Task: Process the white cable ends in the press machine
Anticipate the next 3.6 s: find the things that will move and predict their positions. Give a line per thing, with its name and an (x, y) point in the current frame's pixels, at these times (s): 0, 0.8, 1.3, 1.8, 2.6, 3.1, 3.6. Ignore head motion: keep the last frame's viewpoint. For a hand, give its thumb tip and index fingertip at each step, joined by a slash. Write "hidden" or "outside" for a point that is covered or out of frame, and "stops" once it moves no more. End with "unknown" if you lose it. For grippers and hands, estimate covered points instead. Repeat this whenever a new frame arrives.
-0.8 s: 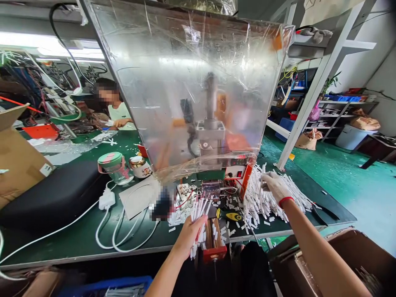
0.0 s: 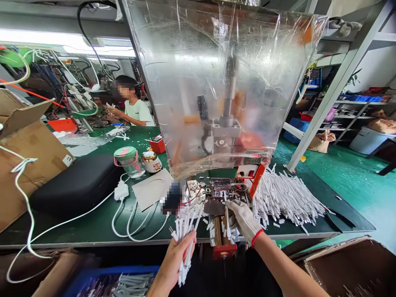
bundle of white cables: (185, 239) (201, 233) (210, 219) (209, 218) (188, 230) (181, 236) (184, 235)
white cable strip: (199, 218) (218, 227) hidden hidden hidden hidden hidden
white cable strip: (228, 221) (227, 218) (227, 218) (219, 210) (206, 215) (200, 217) (205, 219)
white cable strip: hidden hidden hidden hidden (257, 232) (229, 222) (229, 221)
left hand: (197, 231)/(190, 245) (212, 237)/(202, 248) (223, 218)/(218, 226) (221, 214)/(214, 227) (201, 228)/(200, 232) (197, 232)/(195, 233) (200, 233)/(197, 238)
right hand: (225, 201)/(229, 208) (228, 208)/(233, 219) (281, 187)/(285, 190) unknown

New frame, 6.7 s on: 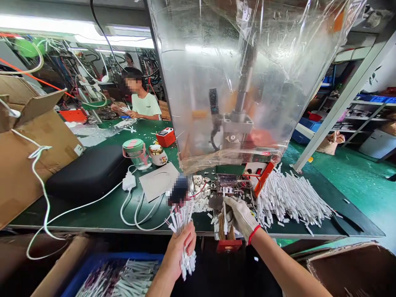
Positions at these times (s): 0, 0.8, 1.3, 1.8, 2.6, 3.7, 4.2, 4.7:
bundle of white cables: (184, 233) (212, 214) (215, 210) (201, 221) (186, 232) (205, 219) (212, 214) (195, 227)
white cable strip: (225, 218) (224, 213) (225, 212) (213, 204) (196, 218) (217, 209) hidden hidden
white cable strip: hidden hidden hidden (301, 187) (223, 216) (224, 211) (221, 204) (208, 209)
left hand: (194, 222)/(187, 238) (224, 209)/(222, 209) (228, 211)/(222, 218) (212, 215)/(205, 227) (197, 222)/(190, 236) (219, 214)/(212, 228) (224, 209)/(221, 222) (207, 221)/(208, 225)
right hand: (223, 198)/(227, 204) (265, 214)/(272, 223) (307, 178)/(309, 176) (294, 178)/(290, 184) (221, 198)/(226, 204) unknown

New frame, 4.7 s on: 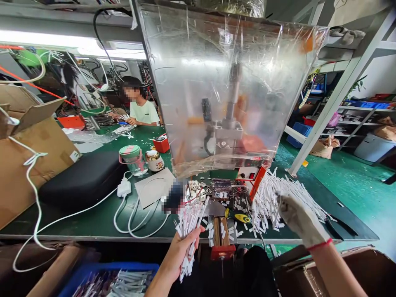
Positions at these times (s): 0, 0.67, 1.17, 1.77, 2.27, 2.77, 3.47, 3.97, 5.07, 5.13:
bundle of white cables: (188, 233) (177, 242) (184, 240) (195, 222) (207, 217) (176, 237) (188, 238) (187, 228) (188, 231) (186, 235)
white cable strip: (202, 214) (192, 224) (204, 221) hidden hidden hidden hidden hidden hidden hidden
white cable strip: (278, 210) (220, 219) (216, 221) (216, 221) (217, 207) (187, 218) (206, 227) hidden hidden hidden
white cable strip: hidden hidden hidden hidden hidden (217, 223) (218, 218) (218, 218) (200, 219) (198, 222)
left hand: (200, 227)/(202, 231) (190, 231)/(195, 236) (198, 234)/(202, 241) (208, 221)/(201, 240) (219, 211)/(216, 225) (190, 227)/(188, 243) (201, 236)/(200, 249) (200, 226)/(200, 231) (201, 225)/(200, 238) (199, 226)/(199, 238)
right hand: (277, 189)/(277, 190) (217, 203)/(222, 209) (214, 206)/(219, 214) (293, 199)/(295, 201) (282, 194)/(282, 198) (216, 203)/(221, 209) (214, 209)/(220, 217) (283, 186)/(282, 191) unknown

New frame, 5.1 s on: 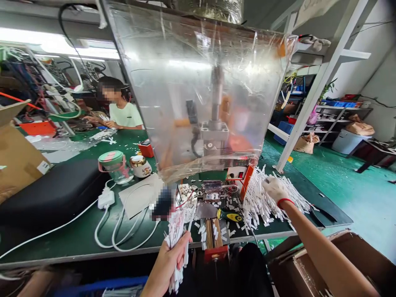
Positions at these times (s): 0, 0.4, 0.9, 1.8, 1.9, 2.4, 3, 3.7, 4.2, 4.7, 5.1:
bundle of white cables: (176, 241) (169, 248) (164, 253) (174, 250) (172, 244) (202, 220) (176, 240) (176, 245) (192, 242) (202, 222) (199, 223)
white cable strip: (189, 226) (182, 237) (178, 236) (194, 234) (185, 230) hidden hidden hidden hidden hidden hidden
white cable strip: hidden (250, 229) (211, 225) (210, 220) (210, 220) (210, 217) (189, 225) (195, 222) hidden hidden hidden
white cable strip: hidden hidden hidden hidden hidden hidden (213, 225) (209, 218) stops
left hand: (190, 230)/(190, 243) (184, 234)/(185, 246) (178, 238)/(180, 251) (189, 248)/(186, 262) (187, 239)/(188, 244) (213, 217)/(210, 227) (190, 231)/(190, 242) (192, 239)/(192, 247) (200, 246)/(196, 261) (211, 217)/(212, 221) (210, 217)/(208, 228)

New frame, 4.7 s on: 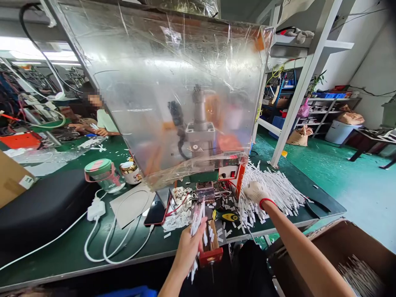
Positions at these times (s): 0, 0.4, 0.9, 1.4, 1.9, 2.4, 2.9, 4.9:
bundle of white cables: (196, 226) (193, 228) (164, 253) (161, 252) (180, 247) (180, 241) (186, 227) (194, 228)
white cable strip: (204, 219) (204, 221) (170, 235) (172, 240) (189, 230) hidden hidden hidden
white cable strip: hidden (253, 194) (204, 231) (204, 228) (202, 223) (202, 223) (198, 215) hidden
left hand: (205, 221)/(207, 224) (204, 220)/(203, 231) (173, 236)/(178, 242) (176, 238)/(176, 241) (193, 244)/(192, 247) (195, 235)/(189, 247) (200, 220)/(200, 234) (205, 223)/(205, 228)

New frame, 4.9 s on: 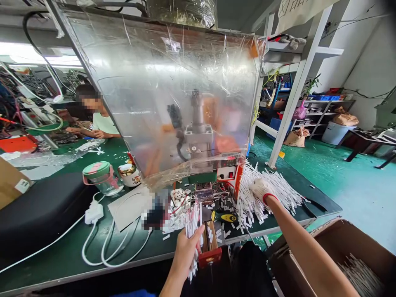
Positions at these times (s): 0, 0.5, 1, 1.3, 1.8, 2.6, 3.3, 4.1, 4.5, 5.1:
bundle of white cables: (192, 229) (175, 236) (160, 252) (161, 254) (182, 248) (189, 229) (156, 260) (176, 256) (165, 245) (191, 226)
white cable strip: hidden (235, 223) (203, 229) (202, 228) (200, 221) (198, 221) (167, 241) hidden hidden hidden
left hand: (204, 223)/(203, 228) (187, 229)/(187, 245) (172, 239)/(174, 254) (173, 242)/(178, 250) (194, 250)/(193, 262) (202, 222)/(198, 236) (170, 245)/(173, 254) (189, 255)/(189, 268) (182, 236)/(176, 261) (201, 217)/(195, 242)
right hand: (251, 177)/(254, 176) (229, 207)/(233, 214) (198, 213)/(205, 216) (197, 211)/(205, 216) (209, 208)/(215, 219) (257, 179)/(257, 183) (197, 209)/(204, 215) (195, 219)/(204, 228) (241, 214)/(240, 213) (252, 174)/(253, 178)

